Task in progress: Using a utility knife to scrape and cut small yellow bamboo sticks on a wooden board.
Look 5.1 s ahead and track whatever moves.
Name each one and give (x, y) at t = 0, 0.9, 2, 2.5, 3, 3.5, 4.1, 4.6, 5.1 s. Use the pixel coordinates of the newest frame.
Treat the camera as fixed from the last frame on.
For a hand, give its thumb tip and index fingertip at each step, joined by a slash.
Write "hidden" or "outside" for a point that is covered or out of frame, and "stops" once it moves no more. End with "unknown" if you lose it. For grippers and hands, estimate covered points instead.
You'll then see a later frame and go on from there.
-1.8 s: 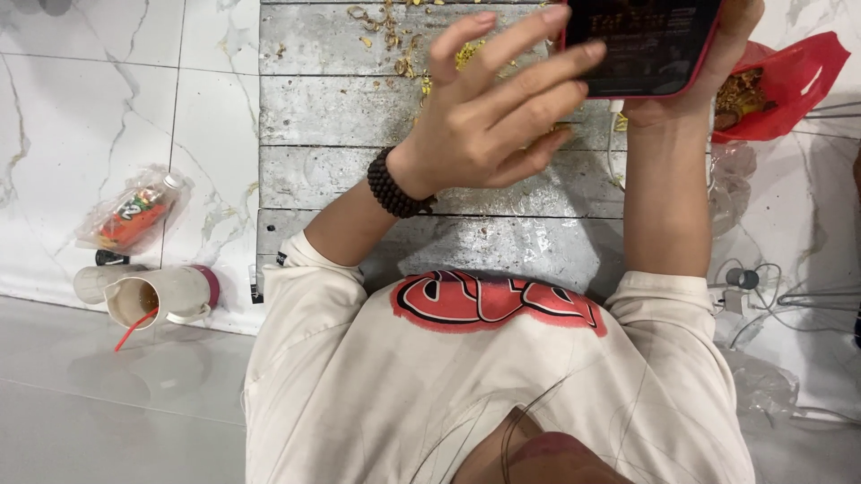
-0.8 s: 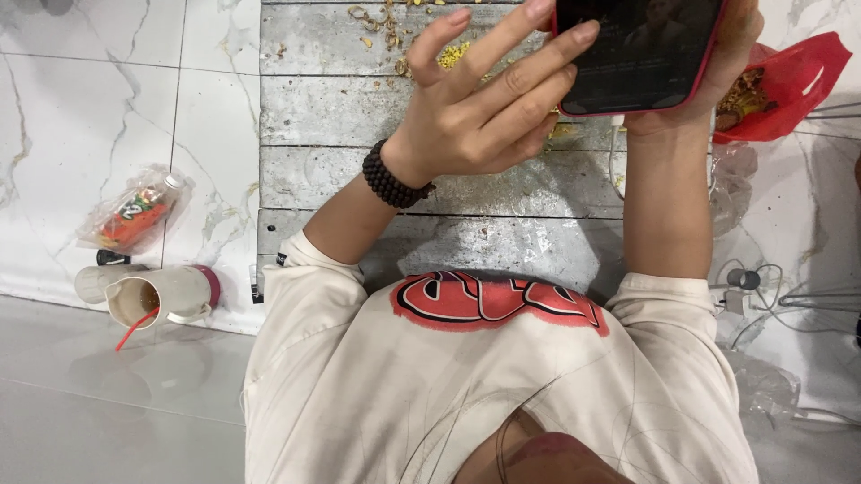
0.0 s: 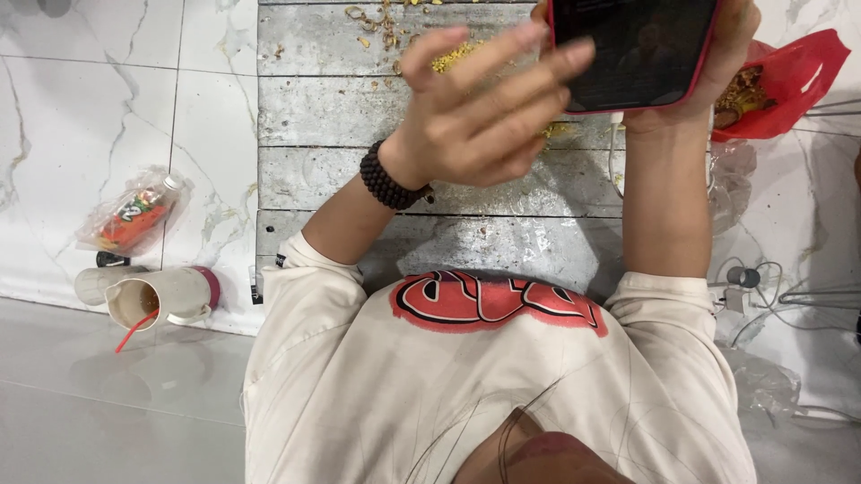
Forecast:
smartphone in pink case: (632, 36) (622, 35) (615, 36) (615, 37) (626, 38) (631, 38) (633, 37) (617, 36) (632, 30)
left hand: (536, 138)/(555, 104) (534, 117)/(544, 76) (522, 79)/(525, 42) (523, 132)/(544, 102) (544, 127)/(547, 81) (538, 136)/(547, 119) (533, 138)/(537, 80) (536, 103)/(534, 45) (527, 160)/(530, 124)
right hand: outside outside outside (728, 1)/outside (732, 7)/outside (743, 15)/outside (741, 15)/outside (730, 20)/outside (748, 10)/outside

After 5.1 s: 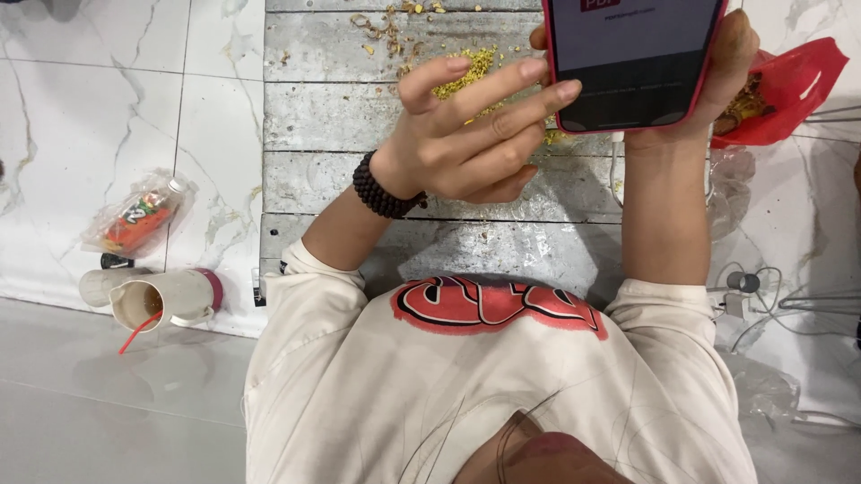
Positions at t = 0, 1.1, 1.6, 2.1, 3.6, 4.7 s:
smartphone in pink case: (630, 44) (578, 15) outside outside (483, 23) (497, 41)
left hand: (527, 171)/(530, 135) (571, 193)/(598, 130) (560, 166)/(572, 109) (536, 142)/(546, 90) outside outside
right hand: (741, 27)/outside (667, 28)/outside (675, 34)/outside (693, 14)/outside (604, 339)/(600, 333) (666, 274)/(663, 264)

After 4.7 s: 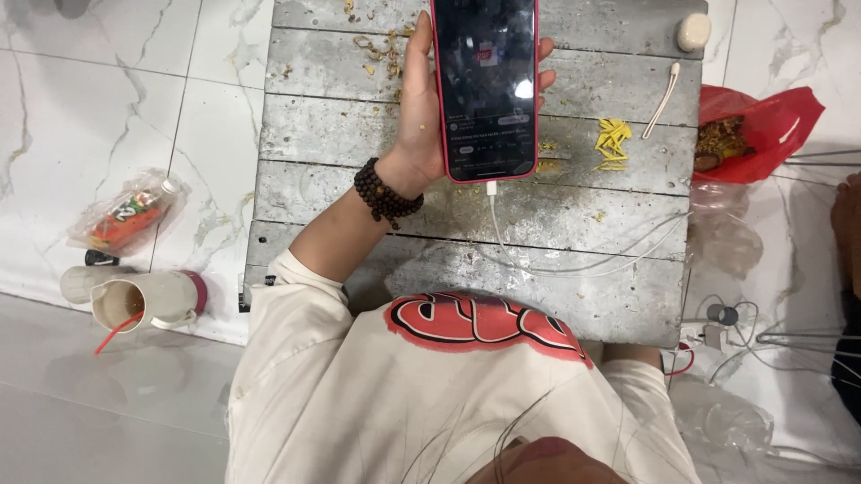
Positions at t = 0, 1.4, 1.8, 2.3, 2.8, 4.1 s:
smartphone in pink case: (487, 78) (532, 113) (542, 115) (567, 124) (573, 158) (627, 64)
left hand: (427, 16)/(532, 22) (473, 68)/(549, 63) (487, 84)/(542, 55) (527, 105)/(540, 48) (450, 165)/(472, 122) (427, 177)/(434, 147)
right hand: (647, 304)/(646, 294) (573, 134)/(590, 68) (584, 99)/(587, 145) (595, 147)/(585, 101) (645, 153)/(544, 128) (599, 79)/(625, 43)

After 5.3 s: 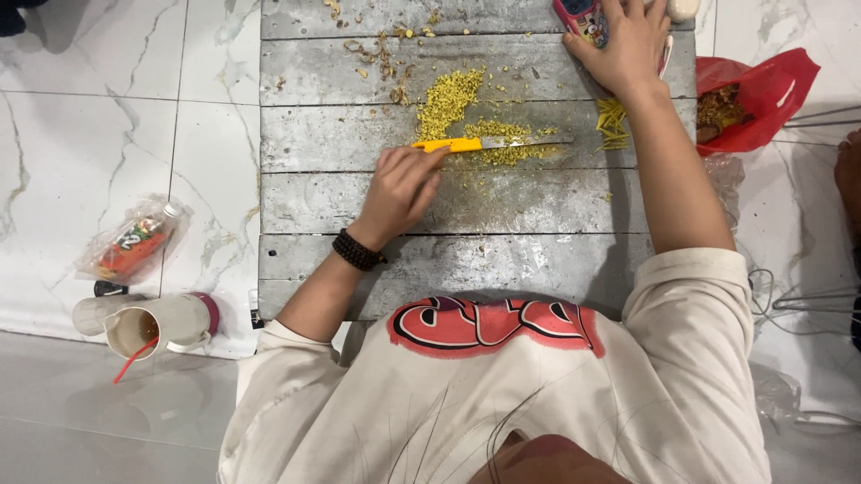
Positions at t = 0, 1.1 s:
smartphone in pink case: (589, 19) (605, 43)
left hand: (442, 178)/(448, 154) (572, 454)/(642, 457)
right hand: (567, 35)/outside (553, 143)/(556, 118)

